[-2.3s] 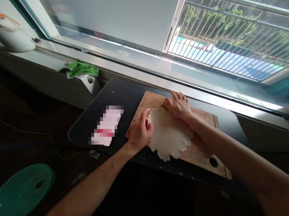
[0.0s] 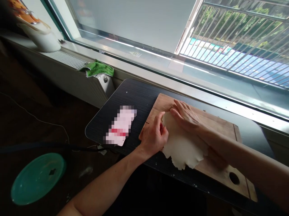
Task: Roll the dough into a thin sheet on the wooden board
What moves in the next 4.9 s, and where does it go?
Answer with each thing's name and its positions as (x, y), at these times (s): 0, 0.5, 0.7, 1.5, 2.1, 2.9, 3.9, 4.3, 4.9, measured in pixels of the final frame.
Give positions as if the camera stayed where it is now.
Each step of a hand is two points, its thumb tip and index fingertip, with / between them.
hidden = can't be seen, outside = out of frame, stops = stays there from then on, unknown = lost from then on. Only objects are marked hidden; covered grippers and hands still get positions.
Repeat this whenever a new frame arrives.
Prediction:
pale dough sheet: (183, 143) (184, 144) (185, 140) (185, 139) (183, 136) (183, 133) (179, 137) stops
wooden rolling pin with label: (202, 140) (201, 142) (206, 130) (204, 126) (206, 122) (214, 126) (217, 147) (206, 143) (203, 135)
left hand: (163, 127)/(164, 112) (163, 127)/(164, 112) (163, 127)/(164, 112) (162, 126)/(163, 112) (162, 122)/(157, 105) (168, 135)/(163, 115) (160, 122)/(160, 110) stops
right hand: (173, 106)/(175, 98) (171, 108)/(172, 98) (178, 100)/(182, 94) (175, 103)/(177, 93) (196, 107)/(200, 101) (223, 144)/(218, 137) (177, 119)/(177, 110) (172, 117)/(173, 107) (179, 107)/(180, 103)

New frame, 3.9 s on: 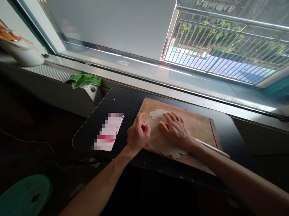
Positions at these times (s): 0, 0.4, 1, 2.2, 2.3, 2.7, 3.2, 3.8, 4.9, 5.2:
wooden rolling pin with label: (195, 140) (186, 138) (185, 131) (178, 117) (178, 117) (179, 118) (182, 124) (179, 124) (181, 126) (182, 125)
left hand: (146, 124)/(145, 114) (146, 125)/(145, 114) (145, 125)/(144, 115) (144, 124)/(142, 115) (144, 124)/(142, 115) (143, 124)/(141, 115) (173, 115)/(170, 113) (174, 110)/(172, 102) (177, 118)/(174, 108) (178, 117)/(174, 107)
right hand: (161, 120)/(162, 112) (156, 118)/(158, 109) (162, 109)/(164, 106) (153, 98)/(156, 95) (154, 100)/(156, 96) (159, 99)/(159, 98) (196, 120)/(192, 125) (192, 118)/(190, 116) stops

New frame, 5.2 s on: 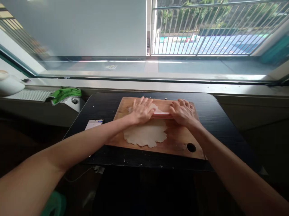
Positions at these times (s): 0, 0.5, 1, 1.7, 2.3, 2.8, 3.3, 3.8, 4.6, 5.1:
left hand: (154, 107)/(152, 99) (155, 109)/(152, 101) (155, 107)/(152, 99) (152, 97)/(150, 90) (155, 106)/(152, 99) (155, 106)/(152, 98) (155, 104)/(152, 97) (154, 100)/(151, 94) (153, 101)/(152, 96) (152, 98)/(151, 93)
right hand: (171, 106)/(171, 104) (170, 107)/(171, 103) (170, 106)/(171, 102) (168, 99)/(171, 96) (169, 106)/(170, 104) (169, 106)/(170, 101) (170, 104)/(170, 103) (169, 101)/(169, 99) stops

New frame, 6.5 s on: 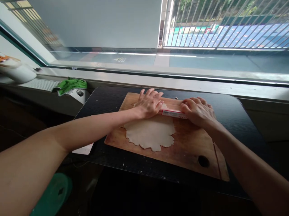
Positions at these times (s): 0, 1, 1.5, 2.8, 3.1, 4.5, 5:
pale dough sheet: (150, 129) (150, 129) (150, 129) (150, 129) (150, 129) (156, 119) (156, 134)
wooden rolling pin with label: (172, 113) (172, 110) (171, 109) (170, 111) (173, 100) (201, 113) (199, 112)
left hand: (161, 100)/(162, 93) (161, 96)/(161, 90) (161, 97)/(163, 91) (160, 98)/(161, 92) (161, 82)/(159, 77) (149, 107)/(144, 108) (141, 121)/(141, 121)
right hand: (181, 102)/(180, 102) (183, 101)/(184, 97) (181, 103)/(181, 98) (180, 105)/(181, 98) (186, 86)/(189, 83) (205, 125)/(209, 124) (204, 126)/(209, 121)

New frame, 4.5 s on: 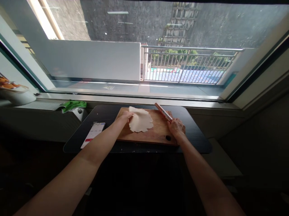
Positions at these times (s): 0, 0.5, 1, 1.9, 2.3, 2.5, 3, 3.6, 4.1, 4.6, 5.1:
pale dough sheet: (141, 120) (142, 126) (143, 127) (141, 128) (141, 128) (139, 126) stops
wooden rolling pin with label: (166, 115) (165, 115) (165, 114) (165, 115) (165, 114) (164, 114) (164, 114) (156, 118) (146, 120) stops
left hand: (136, 114)/(133, 116) (132, 123)/(131, 123) (132, 126)/(131, 123) (126, 120)/(127, 119) (132, 118)/(132, 117) (131, 115)/(130, 112) (126, 126)/(129, 121) (128, 112)/(125, 112) (139, 115)/(139, 113) stops
right hand: (169, 121)/(172, 121) (168, 121)/(171, 119) (168, 122)/(171, 121) (168, 121)/(172, 121) (168, 121)/(172, 122) (168, 121)/(171, 122) (168, 122)/(172, 121) (163, 123)/(164, 122) (152, 115)/(153, 114) stops

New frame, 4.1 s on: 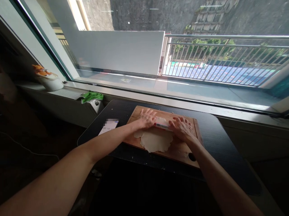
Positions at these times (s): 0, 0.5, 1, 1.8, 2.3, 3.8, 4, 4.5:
wooden rolling pin with label: (163, 126) (163, 126) (163, 127) (164, 121) (165, 120) (166, 117) (163, 122) (163, 121)
left hand: (155, 119)/(156, 116) (157, 116)/(157, 114) (157, 117)/(156, 115) (157, 108)/(156, 102) (156, 106)/(156, 101) (158, 105)/(158, 104) (157, 113)/(157, 111) (156, 112)/(157, 109)
right hand: (172, 122)/(173, 120) (171, 120)/(172, 119) (170, 122)/(170, 120) (173, 111)/(176, 109) (171, 109)/(174, 107) (173, 107)/(175, 108) (167, 116)/(167, 115) (167, 115)/(167, 115)

